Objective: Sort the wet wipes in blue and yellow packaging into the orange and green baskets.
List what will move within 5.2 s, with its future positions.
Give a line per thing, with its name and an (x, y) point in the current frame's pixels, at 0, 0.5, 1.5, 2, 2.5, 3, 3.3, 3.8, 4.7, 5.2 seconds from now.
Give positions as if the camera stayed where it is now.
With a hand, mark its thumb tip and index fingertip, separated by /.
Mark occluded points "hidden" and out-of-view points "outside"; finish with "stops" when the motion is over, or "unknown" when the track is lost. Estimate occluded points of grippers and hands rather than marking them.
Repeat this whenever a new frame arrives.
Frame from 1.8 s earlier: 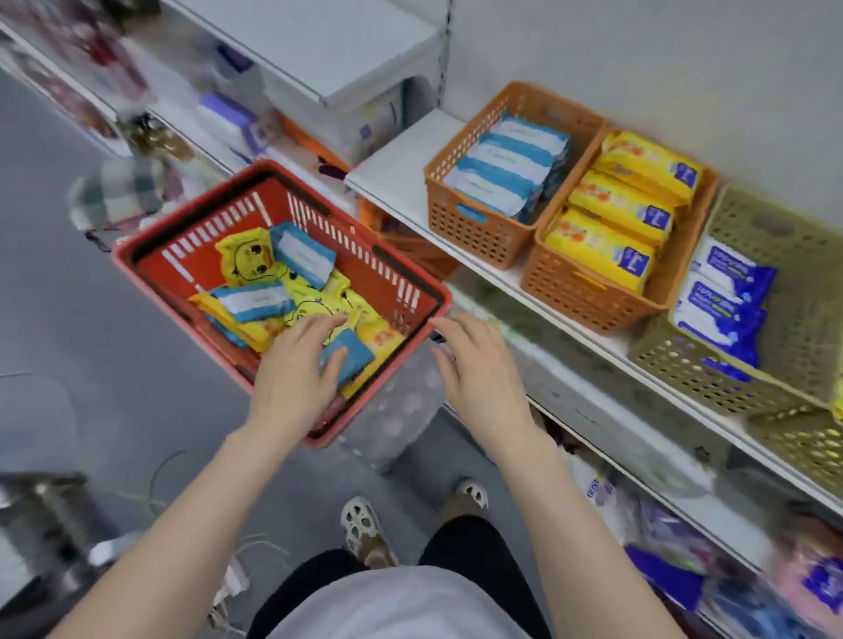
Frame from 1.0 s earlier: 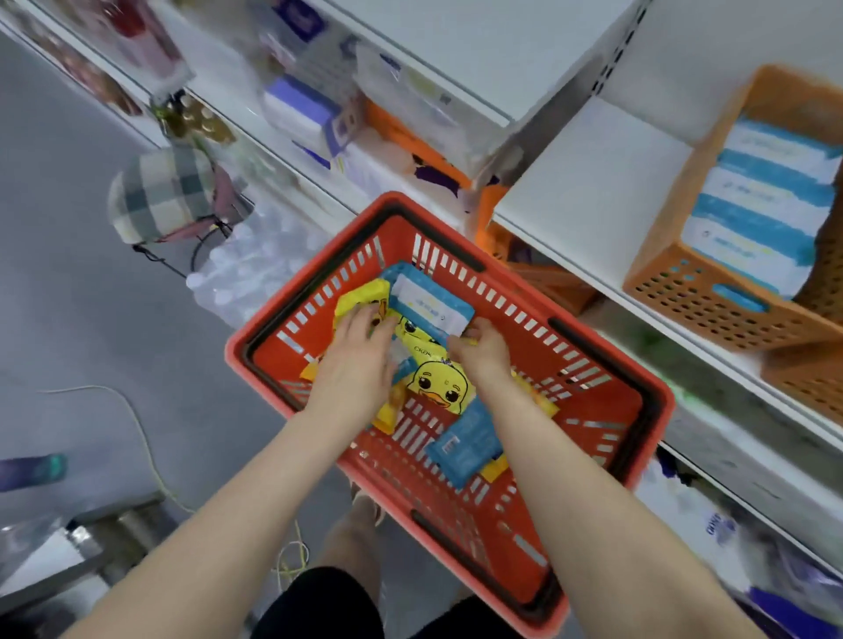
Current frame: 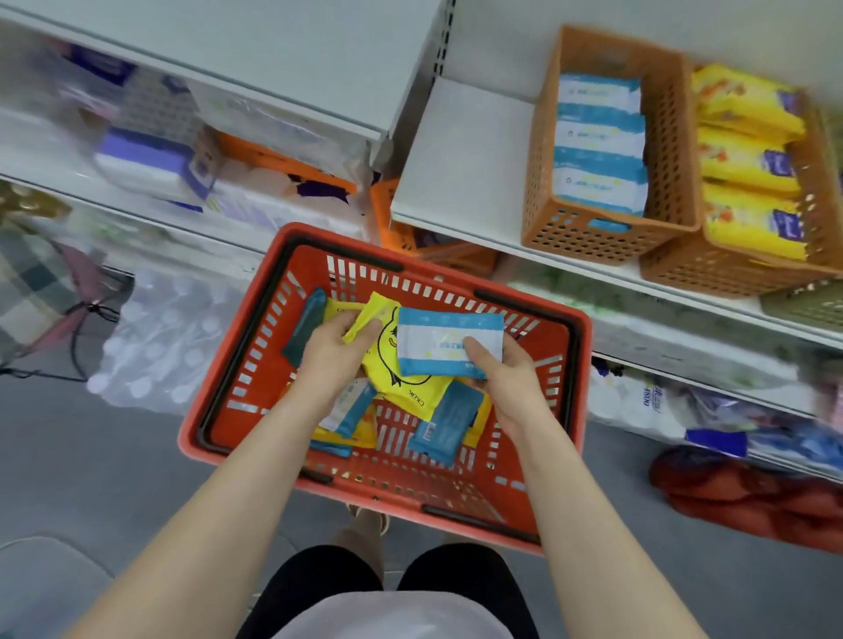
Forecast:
blue and white wet wipes pack: (449, 343) (412, 396) (353, 368) (354, 373) (336, 367) (342, 357) (395, 343) (746, 364) outside outside
blue and white wet wipes pack: (447, 422) (447, 422) (449, 342) hidden hidden hidden hidden hidden hidden hidden
yellow duck wet wipes pack: (395, 362) (381, 372) (338, 388) (332, 381) (310, 369) (312, 349) (353, 314) (590, 287) outside outside
yellow duck wet wipes pack: (405, 379) (405, 379) (405, 379) (405, 379) (402, 385) (426, 354) (489, 352) outside outside outside
left hand: (381, 317)/(385, 315) (407, 318)/(392, 322) (346, 364)/(324, 343) (356, 377)/(324, 360) (338, 367)/(290, 343) (345, 359)/(315, 335) (387, 340)/(374, 308) (691, 335)/(669, 293) outside outside
right hand: (465, 341)/(468, 330) (419, 353)/(440, 355) (456, 340)/(456, 334) (433, 386)/(411, 367) (410, 386)/(421, 362) (437, 354)/(458, 332) (505, 350)/(518, 335) outside outside outside

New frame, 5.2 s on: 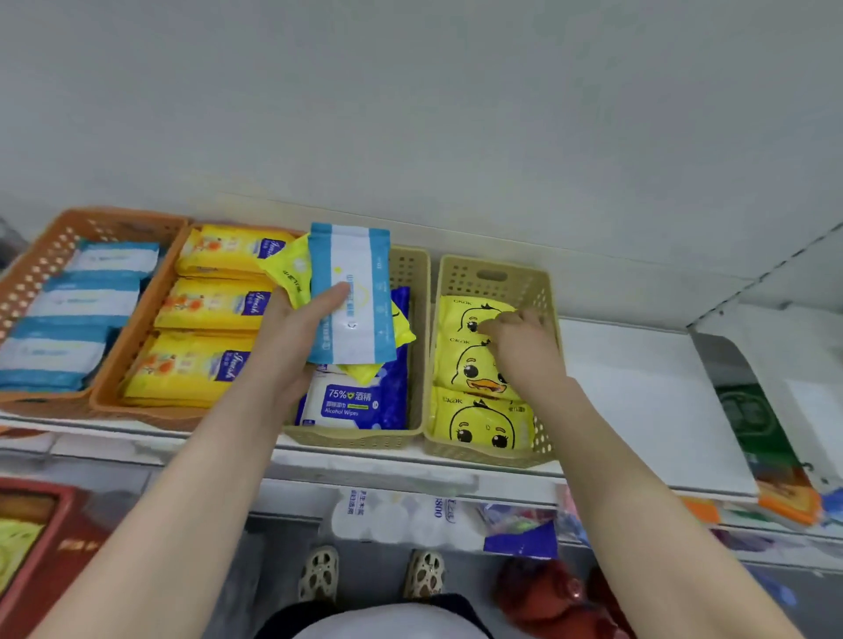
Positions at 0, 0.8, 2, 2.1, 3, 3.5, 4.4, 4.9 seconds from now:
blue and white wet wipes pack: (352, 294) (425, 317) (393, 322) (379, 321) (398, 325) (406, 331) (332, 327) (110, 386)
blue and white wet wipes pack: hidden (429, 249) (408, 262) (392, 257) (398, 261) (407, 266) (435, 292) (288, 307)
yellow duck wet wipes pack: (300, 277) (384, 286) (507, 296) (521, 309) (480, 416) (483, 417) (493, 418) (493, 418)
left hand: (349, 289)/(316, 281) (427, 308)/(414, 282) (399, 305)/(393, 293) (384, 302)/(383, 289) (408, 306)/(401, 290) (410, 308)/(407, 294) (328, 314)/(307, 295) (70, 383)/(63, 360)
right hand: (495, 346)/(482, 324) (456, 292)/(440, 276) (515, 292)/(527, 279) (531, 310)/(545, 280) (508, 418)/(510, 392) (489, 416)/(490, 381) (462, 276)/(459, 272) (299, 313)/(307, 297)

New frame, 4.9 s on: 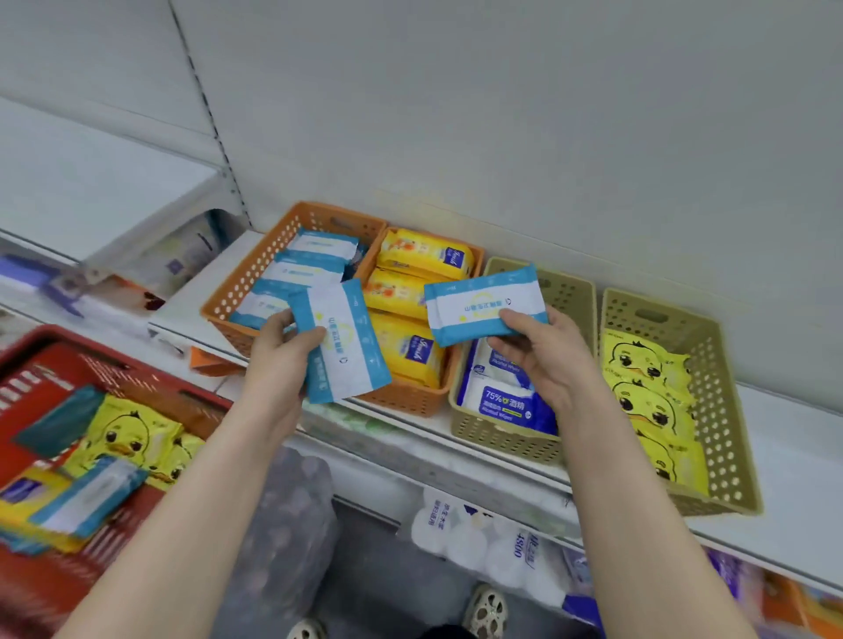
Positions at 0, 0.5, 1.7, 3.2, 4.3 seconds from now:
blue and white wet wipes pack: (340, 341) (220, 320) (189, 294) (227, 262) (308, 239)
blue and white wet wipes pack: (486, 306) (381, 277) (251, 283) (237, 259) (313, 238)
left hand: (320, 331)/(312, 313) (198, 313)/(188, 296) (189, 267)/(174, 247) (206, 258)/(189, 225) (301, 269)/(305, 242)
right hand: (499, 313)/(502, 301) (387, 286)/(398, 268) (272, 274)/(271, 260) (258, 264)/(260, 259) (331, 240)/(348, 226)

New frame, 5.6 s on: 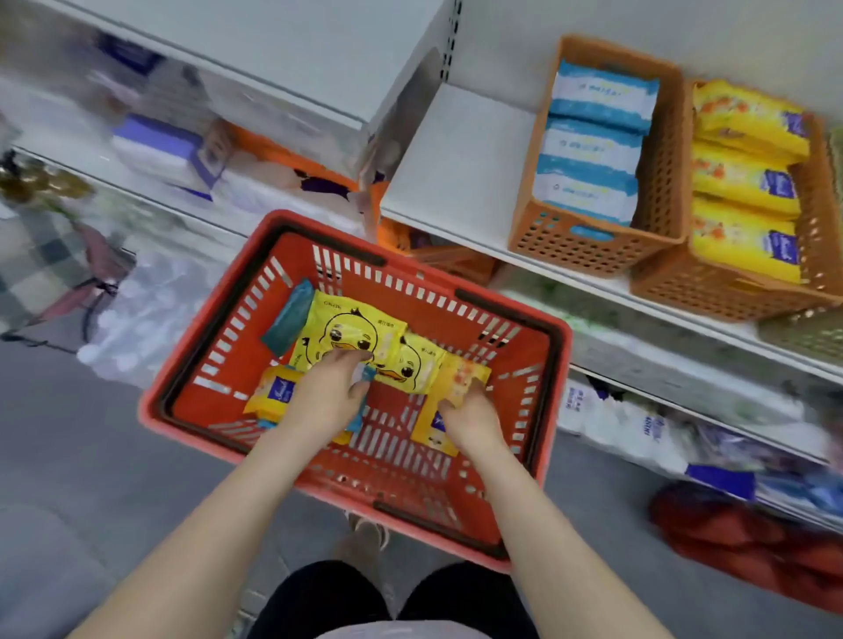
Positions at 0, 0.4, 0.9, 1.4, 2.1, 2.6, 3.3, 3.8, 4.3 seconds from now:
yellow floral wet wipes pack: (449, 402) (433, 408) (414, 388) (386, 382) (403, 350) (370, 356) (656, 262) (742, 159) (717, 170)
yellow duck wet wipes pack: (348, 336) (348, 336) (360, 345) (348, 333) (348, 345) (305, 353) (505, 267) (668, 196) (712, 179)
yellow duck wet wipes pack: (412, 364) (412, 364) hidden hidden (336, 362) (380, 345) (469, 309) (597, 230) (646, 216)
left hand: (364, 380)/(369, 352) (357, 365)/(361, 325) (346, 351)/(351, 305) (313, 347)/(325, 312) (337, 318)/(339, 310) (329, 326)/(315, 304) (495, 230)/(480, 211) (646, 157)/(612, 153) (694, 142)/(661, 121)
right hand: (445, 400)/(475, 375) (433, 396)/(486, 380) (419, 377)/(443, 351) (386, 385)/(405, 348) (403, 344)/(417, 322) (378, 343)/(377, 329) (641, 282)/(705, 224) (793, 196)/(778, 121) (770, 197)/(754, 131)

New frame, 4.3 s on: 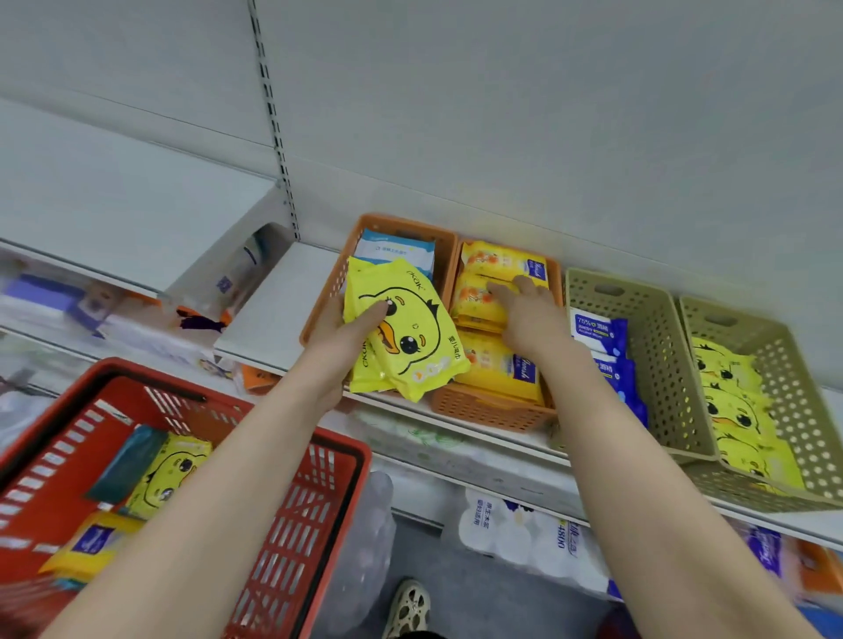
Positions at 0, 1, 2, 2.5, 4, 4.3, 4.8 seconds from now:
yellow duck wet wipes pack: (407, 327) (560, 355) (673, 326) (721, 335) (720, 392) (719, 399) (752, 406)
yellow duck wet wipes pack: (370, 356) (699, 376) (721, 351) (739, 352) stops
left hand: (387, 302)/(378, 284) (566, 329)/(539, 308) (670, 307)/(657, 298) (718, 319)/(706, 304) (701, 423)/(715, 387) (697, 432)/(715, 380) (753, 387)/(759, 359)
right hand: (513, 326)/(491, 278) (720, 392)/(739, 376) (695, 366)/(690, 336) (767, 310)/(740, 307) (757, 403)/(734, 369) (749, 413)/(727, 368) (771, 386)/(760, 356)

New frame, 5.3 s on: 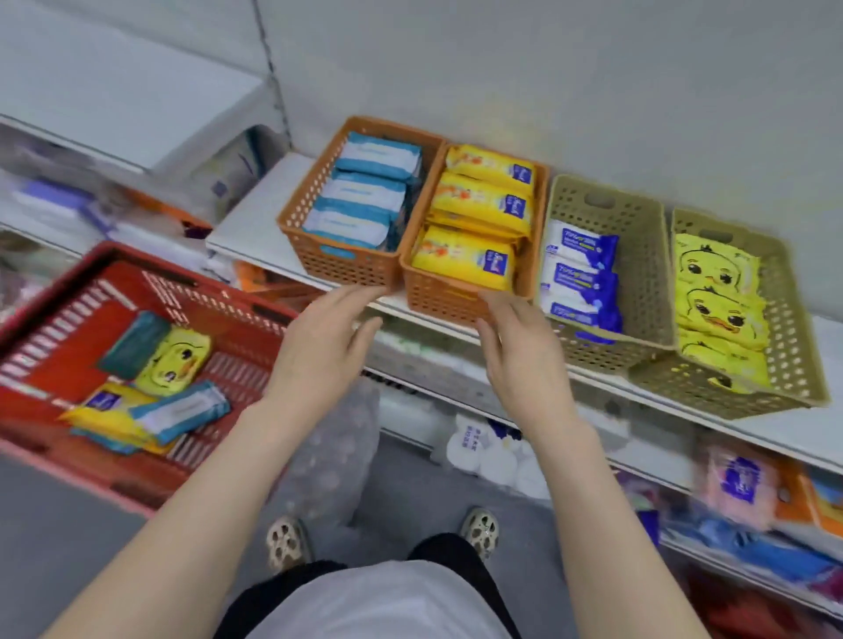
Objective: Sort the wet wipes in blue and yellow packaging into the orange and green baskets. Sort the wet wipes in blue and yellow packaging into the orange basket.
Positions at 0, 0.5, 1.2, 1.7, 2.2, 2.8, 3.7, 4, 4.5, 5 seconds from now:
blue and white wet wipes pack: (182, 411) (182, 411) (213, 366) (178, 359) (23, 354) (18, 349) outside outside outside outside
yellow floral wet wipes pack: (116, 416) (116, 416) (130, 424) (137, 404) (7, 400) outside outside outside outside outside
blue and white wet wipes pack: (134, 344) (134, 344) (134, 344) (134, 344) (149, 325) (130, 319) outside (30, 353) outside outside
pair of blue and white wet wipes packs: (103, 440) (103, 440) (103, 440) (103, 440) (103, 440) (103, 440) (94, 398) (62, 324) outside outside
yellow duck wet wipes pack: (174, 361) (174, 361) (174, 361) (174, 361) (174, 361) (174, 361) (174, 361) (174, 361) (175, 360) (213, 399)
left hand: (373, 321)/(381, 291) (126, 398)/(125, 357) (124, 423)/(136, 400) (142, 328)/(173, 349) (0, 338)/(21, 343) outside/(7, 327) outside outside outside outside
right hand: (484, 321)/(485, 299) (220, 396)/(201, 382) (215, 359)/(232, 362) (184, 355)/(187, 351) (114, 341)/(119, 335) (88, 315)/(122, 264) (117, 400)/(118, 397) (77, 322)/(104, 311) (150, 363)/(161, 344) (179, 395)/(168, 379)

